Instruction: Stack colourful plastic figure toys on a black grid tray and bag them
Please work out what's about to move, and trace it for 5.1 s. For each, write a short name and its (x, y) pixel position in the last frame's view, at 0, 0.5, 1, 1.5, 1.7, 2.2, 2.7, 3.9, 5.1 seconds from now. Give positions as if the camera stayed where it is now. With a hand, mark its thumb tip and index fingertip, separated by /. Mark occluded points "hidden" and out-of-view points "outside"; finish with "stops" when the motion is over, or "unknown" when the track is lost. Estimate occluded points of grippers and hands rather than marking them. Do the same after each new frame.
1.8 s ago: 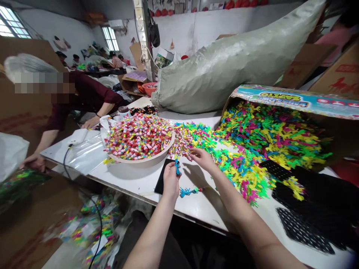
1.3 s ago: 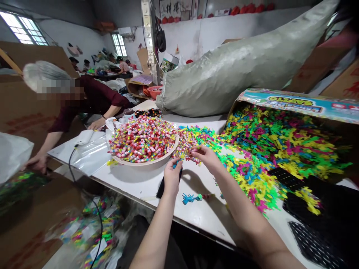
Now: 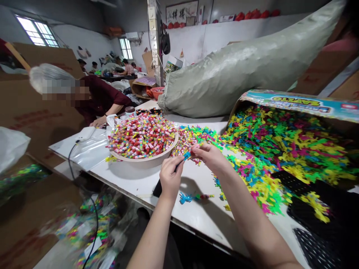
blue plastic figure toy: (186, 156) (184, 159) (185, 163) (195, 184) (199, 194) (190, 198) stops
left hand: (182, 163)/(185, 158) (183, 165)/(185, 160) (181, 166)/(183, 162) (193, 181)/(196, 179) (195, 189)/(197, 186) (189, 170)/(192, 167) (187, 168)/(192, 166) (193, 165)/(191, 163) (190, 167)/(190, 165)
right hand: (192, 149)/(191, 151) (189, 151)/(191, 153) (187, 154)/(188, 157) (216, 155)/(219, 156) (216, 163)/(220, 164) (219, 165)/(218, 163) (220, 172)/(219, 171) (209, 152)/(209, 155) (202, 158)/(204, 157)

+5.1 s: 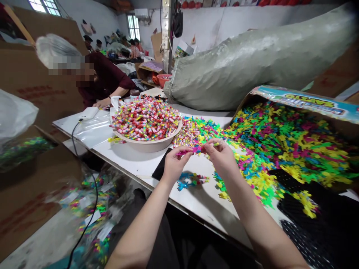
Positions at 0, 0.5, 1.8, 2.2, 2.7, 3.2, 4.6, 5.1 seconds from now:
pink plastic figure toy: (193, 150) (193, 151) (195, 171) stops
yellow plastic figure toy: hidden hidden hidden hidden hidden (203, 148) (197, 155) (196, 155)
left hand: (192, 152)/(192, 151) (192, 153)/(192, 152) (194, 158)/(196, 154) (186, 161)/(186, 167) (184, 159)/(186, 164) (198, 154)/(197, 148) (198, 157)/(200, 158) (197, 158)/(200, 160)
right hand: (205, 144)/(207, 144) (202, 145)/(205, 145) (210, 150)/(207, 149) (211, 159)/(209, 156) (211, 158)/(211, 150) (207, 151)/(207, 149) (213, 141)/(214, 141) (207, 146)/(210, 144)

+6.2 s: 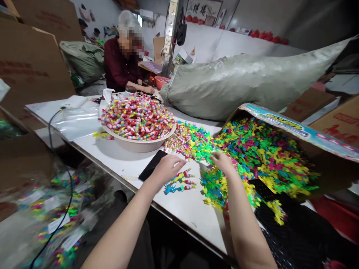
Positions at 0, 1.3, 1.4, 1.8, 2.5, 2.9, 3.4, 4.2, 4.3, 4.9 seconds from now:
green plastic figure toy: hidden (168, 155) (169, 155) (176, 154) (169, 149) (169, 150) (170, 151) (172, 155) (171, 156) (183, 182)
left hand: (187, 163)/(187, 166) (179, 155)/(175, 149) (179, 155)/(176, 148) (181, 155)/(177, 150) (176, 151)/(172, 151) (178, 151)/(173, 150) (178, 152)/(174, 152) (181, 155)/(176, 155) (181, 156)/(177, 154) (158, 158)/(158, 160)

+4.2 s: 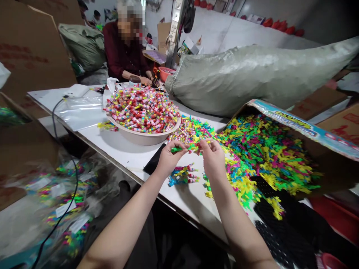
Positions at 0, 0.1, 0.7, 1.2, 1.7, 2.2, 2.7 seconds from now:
green plastic figure toy: (182, 149) (182, 149) (189, 176) (185, 188) stops
teal-green plastic figure toy: hidden hidden hidden hidden (226, 161) (184, 160) (176, 148)
left hand: (188, 149)/(183, 149) (188, 150)/(184, 148) (164, 151)/(164, 153) (160, 153)/(160, 153) (165, 153)/(165, 155) (196, 167)/(190, 170) (186, 154)/(186, 152)
right hand: (202, 140)/(202, 142) (203, 140)/(203, 142) (194, 160)/(197, 159) (209, 172)/(210, 168) (223, 160)/(227, 158) (186, 154)/(190, 153) (190, 152)/(190, 150)

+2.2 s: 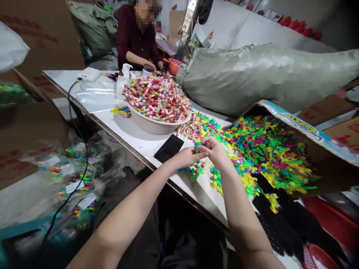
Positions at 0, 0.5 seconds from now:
teal-green plastic figure toy: (197, 149) (191, 137)
left hand: (208, 156)/(201, 159) (201, 143)/(199, 141)

